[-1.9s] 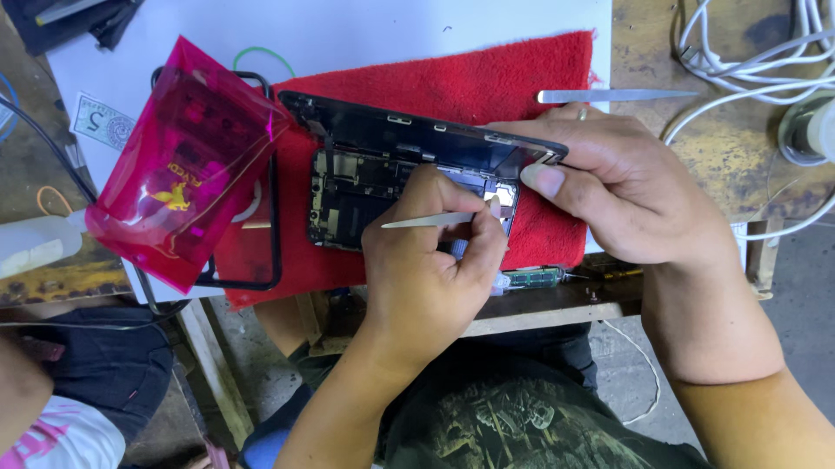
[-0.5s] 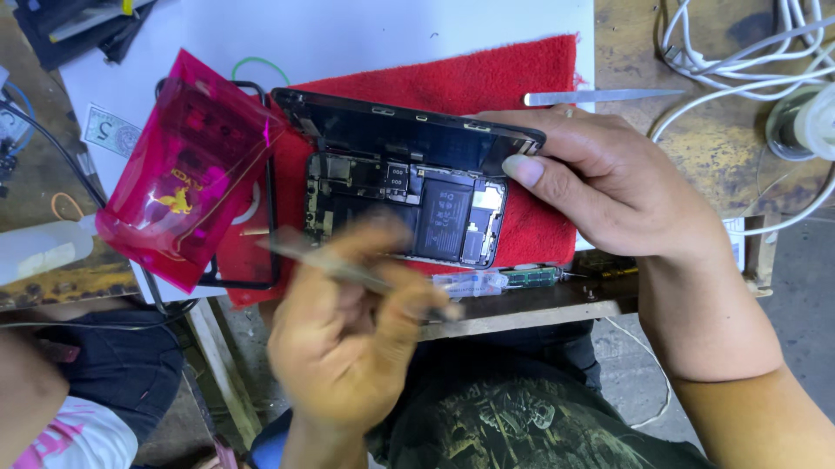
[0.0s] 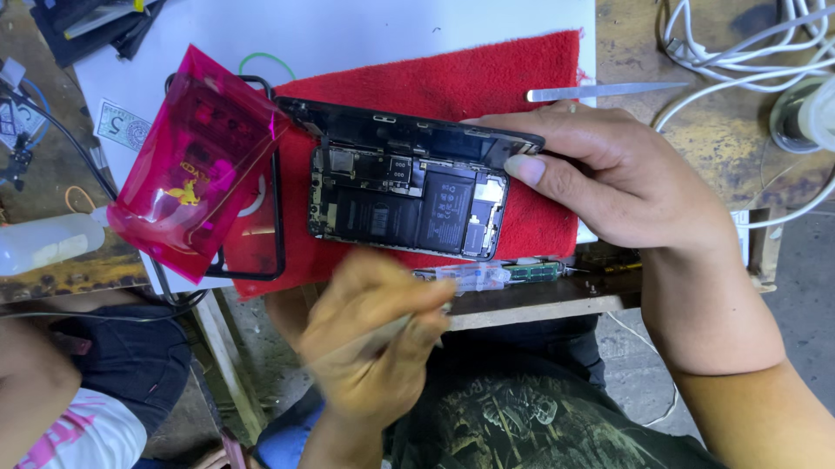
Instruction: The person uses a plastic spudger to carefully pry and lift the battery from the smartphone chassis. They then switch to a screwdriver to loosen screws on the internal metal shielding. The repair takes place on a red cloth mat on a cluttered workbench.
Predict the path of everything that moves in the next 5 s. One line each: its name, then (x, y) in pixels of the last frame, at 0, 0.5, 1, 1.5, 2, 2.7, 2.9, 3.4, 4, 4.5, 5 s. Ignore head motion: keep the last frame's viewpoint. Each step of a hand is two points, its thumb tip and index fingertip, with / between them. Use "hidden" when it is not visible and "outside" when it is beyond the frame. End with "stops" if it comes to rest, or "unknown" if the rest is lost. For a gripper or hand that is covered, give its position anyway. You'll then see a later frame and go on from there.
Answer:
opened black smartphone: (408, 180) (410, 177) (407, 176) (406, 173) (405, 172) (403, 165) (406, 167) (407, 165) stops
thin metal spudger: (372, 341) (424, 227) (424, 223) (422, 216) (422, 213) (425, 208) (426, 210) (423, 209) (421, 208) (416, 204) (414, 205)
left hand: (443, 305)/(437, 278) (470, 198)/(450, 206) (466, 195)/(449, 203) (471, 193)/(453, 197) (470, 193)/(450, 198) (470, 192)/(450, 195) (470, 192)/(453, 197) (468, 186)/(450, 190) (467, 182)/(450, 186) stops

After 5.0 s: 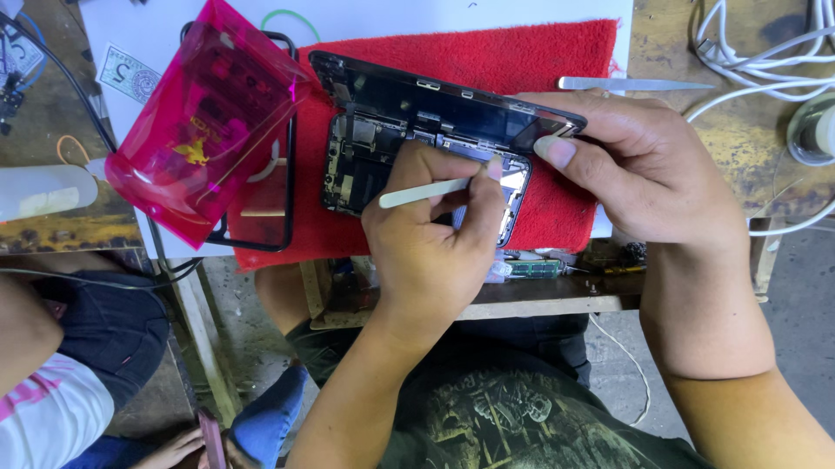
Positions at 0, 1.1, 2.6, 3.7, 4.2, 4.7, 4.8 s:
opened black smartphone: (433, 142) (431, 139) (428, 141) (456, 170) (463, 159) stops
thin metal spudger: (441, 188) (442, 184) (445, 187) (432, 304) (463, 192) stops
left hand: (497, 165)/(480, 174) (499, 160)/(477, 170) (497, 170)/(471, 181) (479, 273)/(472, 244) (488, 186)/(466, 180) (494, 184)/(475, 175) (495, 185)/(476, 179)
right hand: (550, 153)/(526, 111) (551, 150)/(524, 112) (545, 151)/(523, 115) (593, 152)/(521, 125) (599, 145)/(526, 129) stops

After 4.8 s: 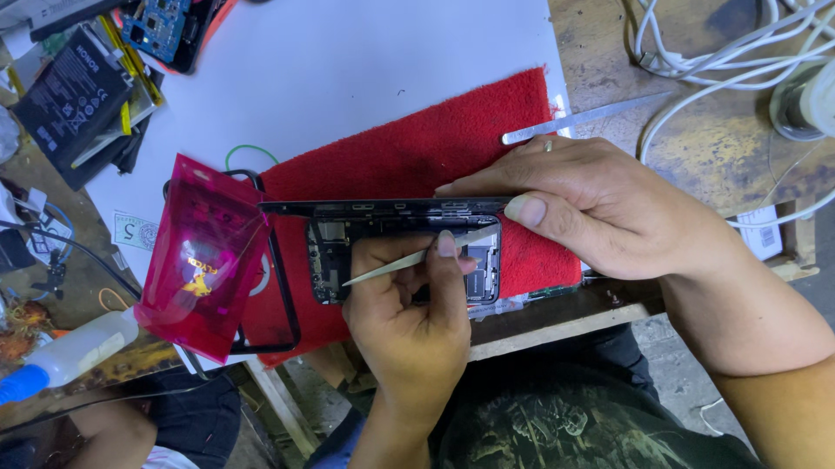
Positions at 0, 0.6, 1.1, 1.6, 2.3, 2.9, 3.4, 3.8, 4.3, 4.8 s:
thin metal spudger: (421, 255) (419, 256) (424, 262) (423, 258) (423, 275) (423, 266) (422, 262) (423, 263) (418, 260) (415, 264)
left hand: (450, 246)/(431, 242) (446, 245)/(429, 239) (452, 253)/(433, 252) (448, 246)/(434, 250) (451, 256)/(432, 260) (451, 249)/(435, 256) (444, 247)/(431, 247) (449, 247)/(435, 252) (446, 241)/(428, 251) (448, 248)/(427, 248)

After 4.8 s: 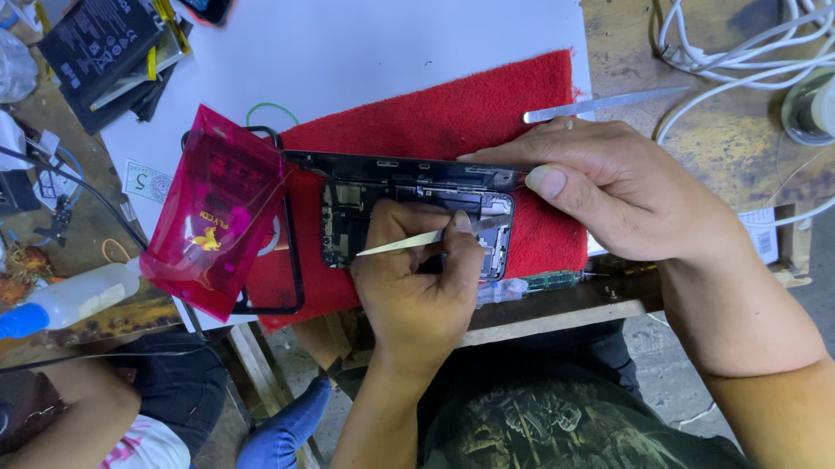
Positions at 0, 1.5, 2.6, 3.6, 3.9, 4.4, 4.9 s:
opened black smartphone: (415, 208) (417, 207) (433, 217) (431, 222) (425, 205) (431, 204) (432, 217)
thin metal spudger: (434, 237) (443, 234) (543, 258) (467, 348) (548, 270) (570, 255) (439, 333)
left hand: (468, 224)/(447, 223) (469, 222)/(454, 221) (541, 222)/(534, 209) (474, 322)/(456, 314) (548, 219)/(533, 207) (546, 210)/(527, 213) (427, 319)/(409, 335)
right hand: (536, 182)/(483, 164) (539, 183)/(485, 163) (554, 175)/(492, 156) (551, 172)/(493, 150) (554, 165)/(502, 145) (555, 161)/(500, 150) (561, 168)/(496, 150)

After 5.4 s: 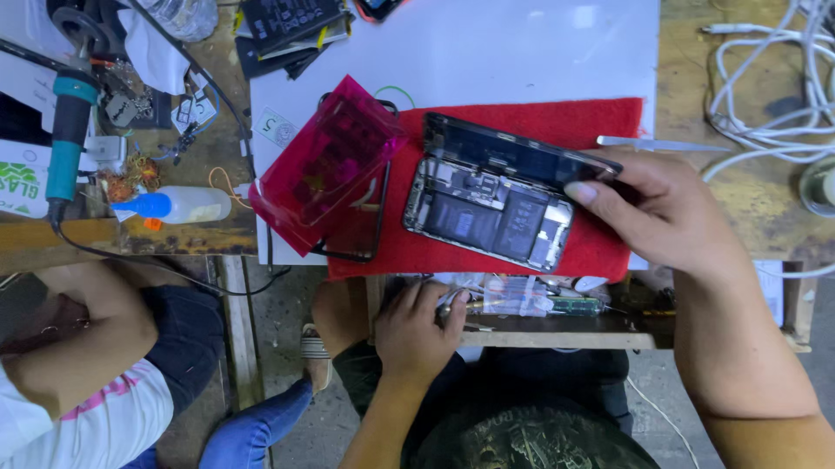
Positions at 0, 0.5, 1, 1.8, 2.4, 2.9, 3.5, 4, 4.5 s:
opened black smartphone: (498, 194) (488, 223) (500, 229) (497, 204) (497, 212) (489, 216) (492, 204) (488, 201) (481, 204)
thin metal spudger: (450, 310) (473, 328) stops
left hand: (460, 296)/(445, 290) (455, 302)/(444, 297) (453, 315)/(441, 303) (457, 303)/(446, 300) (460, 311)/(444, 316) (494, 290)/(487, 258) (468, 302)/(472, 283) (443, 314)/(438, 303) (493, 288)/(507, 263)
right hand: (577, 195)/(567, 178) (567, 212)/(556, 190) (560, 250)/(547, 200) (567, 198)/(557, 174) (560, 204)/(548, 178) (552, 207)/(541, 182) (563, 193)/(552, 170) (557, 189)/(558, 155) (556, 191)/(573, 141)

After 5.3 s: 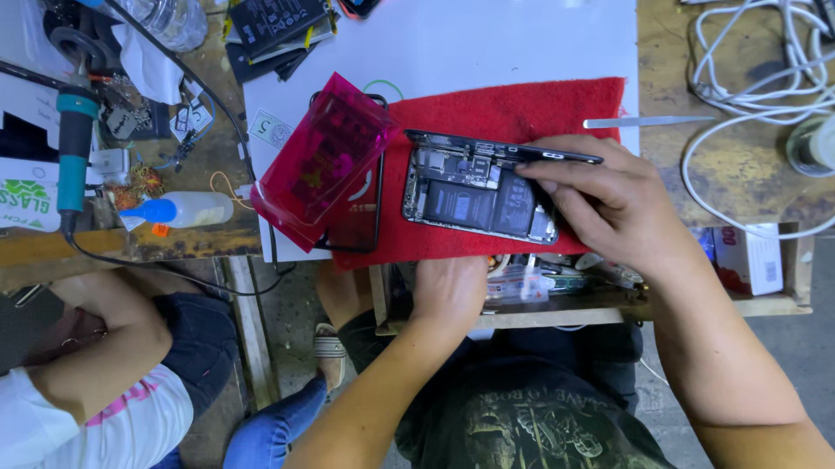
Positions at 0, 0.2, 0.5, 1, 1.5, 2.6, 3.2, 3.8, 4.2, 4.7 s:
opened black smartphone: (485, 186) (485, 181) (484, 183) (481, 189) (482, 188) (482, 185) (479, 187) (477, 182) (493, 159) (497, 151)
orange screwdriver with yellow cap: hidden hidden (464, 318) (481, 223) (428, 215) (463, 223) (446, 244) (482, 272) stops
wooden tool drawer: (581, 288) (581, 288) (581, 288) (581, 288) (581, 288) (581, 288) (581, 288) (569, 279) (589, 276) (615, 287)
left hand: (474, 261)/(475, 253) (471, 286)/(472, 258) (474, 317)/(464, 290) (473, 207)/(438, 171) (451, 180)/(381, 167) (489, 191)/(453, 181) (475, 202)/(433, 183) (519, 330)/(508, 290) (533, 320)/(523, 290) (482, 318)/(469, 299)
right hand: (551, 187)/(527, 168) (544, 185)/(529, 164) (539, 197)/(525, 170) (529, 224)/(519, 185) (528, 216)/(519, 187) (520, 218)/(515, 177) (520, 213)/(515, 177) (521, 205)/(519, 175) (532, 190)/(534, 157) (529, 181)/(533, 150)

